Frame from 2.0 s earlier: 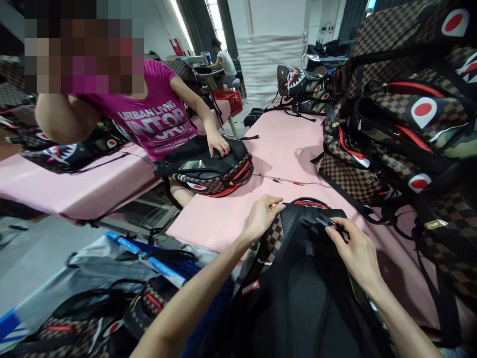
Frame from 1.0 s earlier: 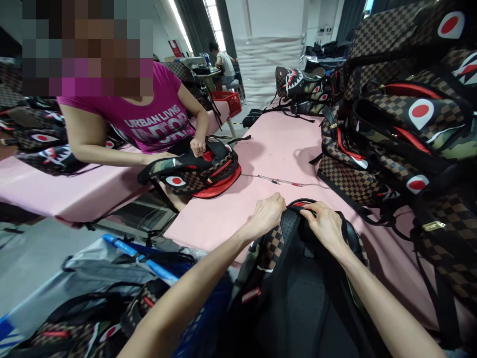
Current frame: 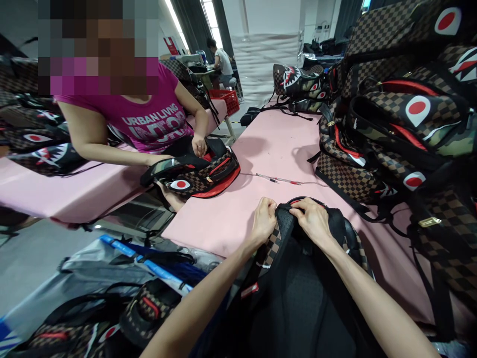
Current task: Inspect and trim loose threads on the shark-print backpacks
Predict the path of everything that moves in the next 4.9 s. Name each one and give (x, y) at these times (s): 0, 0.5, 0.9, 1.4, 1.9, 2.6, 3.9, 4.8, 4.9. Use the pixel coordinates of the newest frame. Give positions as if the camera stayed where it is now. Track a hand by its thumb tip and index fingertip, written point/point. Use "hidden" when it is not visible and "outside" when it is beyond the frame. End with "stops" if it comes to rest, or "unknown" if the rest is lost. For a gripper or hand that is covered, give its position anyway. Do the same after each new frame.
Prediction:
checkered camo shark-print backpack: (298, 298) (299, 298) (304, 303) (308, 320) (307, 357) outside (323, 334) stops
small thread snips: hidden hidden (351, 230) (369, 311) (380, 357) (374, 256) (374, 247) stops
left hand: (271, 205)/(274, 209) (264, 200)/(269, 206) (282, 224)/(283, 235) (282, 300)/(283, 302) (272, 343)/(272, 333) (341, 244)/(341, 238) (345, 237)/(348, 236) (347, 236)/(348, 235) (349, 241)/(352, 240)
right hand: (292, 209)/(290, 207) (293, 210)/(290, 210) (340, 231)/(344, 227) (350, 299)/(360, 310) (358, 351)/(368, 355) (363, 259)/(355, 257) (358, 248)/(354, 251) stops

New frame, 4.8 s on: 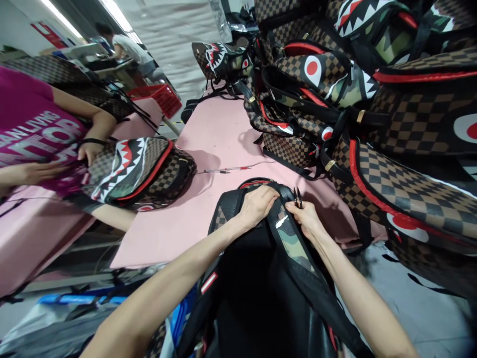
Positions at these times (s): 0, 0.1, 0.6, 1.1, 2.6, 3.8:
small thread snips: (298, 198) (299, 198) (297, 199) (298, 199) (285, 201) (291, 205)
left hand: (275, 197)/(278, 196) (277, 201)/(281, 200) (280, 206)/(281, 207) (277, 201)/(278, 202) (273, 212)/(264, 196) (280, 210)/(265, 194)
right hand: (285, 204)/(287, 208) (285, 204)/(287, 208) (285, 205)/(286, 208) (285, 205)/(287, 208) (283, 203)/(282, 208) (295, 209)/(295, 202)

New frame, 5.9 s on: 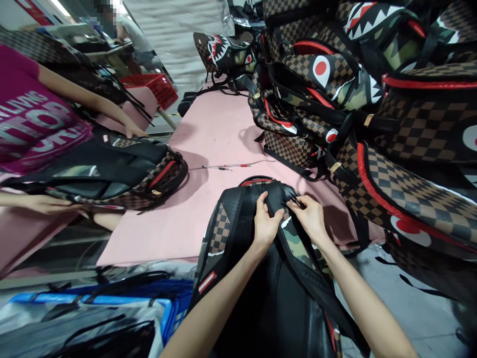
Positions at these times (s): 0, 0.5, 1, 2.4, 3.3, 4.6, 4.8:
checkered camo shark-print backpack: (261, 278) (261, 277) (260, 277) (261, 272) (263, 273) (265, 285) (262, 293)
small thread snips: (297, 202) (294, 201) (297, 192) (295, 192) (296, 192) (302, 204) (307, 219)
left hand: (282, 210)/(268, 193) (282, 210)/(268, 194) (281, 212)/(270, 195) (290, 191)/(291, 193) (287, 200)/(288, 202) (255, 223)/(255, 216) (224, 249)/(221, 239)
right hand: (288, 203)/(290, 203) (285, 202)/(289, 206) (288, 201)/(293, 205) (288, 200)/(293, 202) (288, 199)/(293, 203) (292, 216)/(296, 211) (296, 229)/(303, 229)

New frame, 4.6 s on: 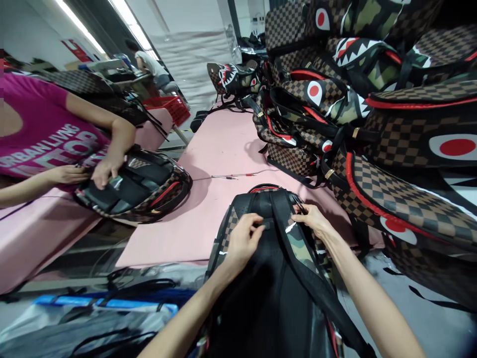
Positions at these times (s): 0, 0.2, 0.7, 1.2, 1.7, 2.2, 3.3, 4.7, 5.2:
checkered camo shark-print backpack: (267, 281) (264, 290) (266, 303) (261, 310) (266, 299) (273, 288) (273, 290) (260, 275) (255, 290)
small thread snips: (301, 208) (306, 222) (337, 308) (328, 338) (333, 305) (316, 223) (316, 222) hidden (323, 231)
left hand: (259, 224)/(259, 218) (230, 248)/(228, 239) outside (211, 341)/(205, 315) (311, 231)/(308, 236) (302, 217)/(303, 221) (299, 236)/(296, 237) (212, 232)/(230, 225) (192, 244)/(210, 242)
right hand: (292, 218)/(295, 214) (295, 231)/(302, 231) (322, 314)/(332, 320) (311, 333)/(322, 344) (326, 302)/(318, 295) (323, 226)/(318, 224) (307, 223)/(303, 224) unknown

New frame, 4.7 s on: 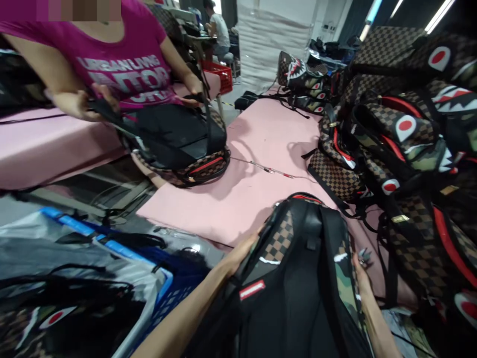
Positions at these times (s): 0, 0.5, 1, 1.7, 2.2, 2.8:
checkered camo shark-print backpack: (300, 296) (282, 307) (290, 333) (291, 332) (288, 322) (296, 322)
small thread snips: hidden (367, 273) (394, 339) outside (376, 349) (374, 328)
left hand: (258, 227)/(269, 225) (231, 230)/(240, 232) (222, 293)/(228, 280) outside (231, 299)/(227, 275) outside/(235, 312)

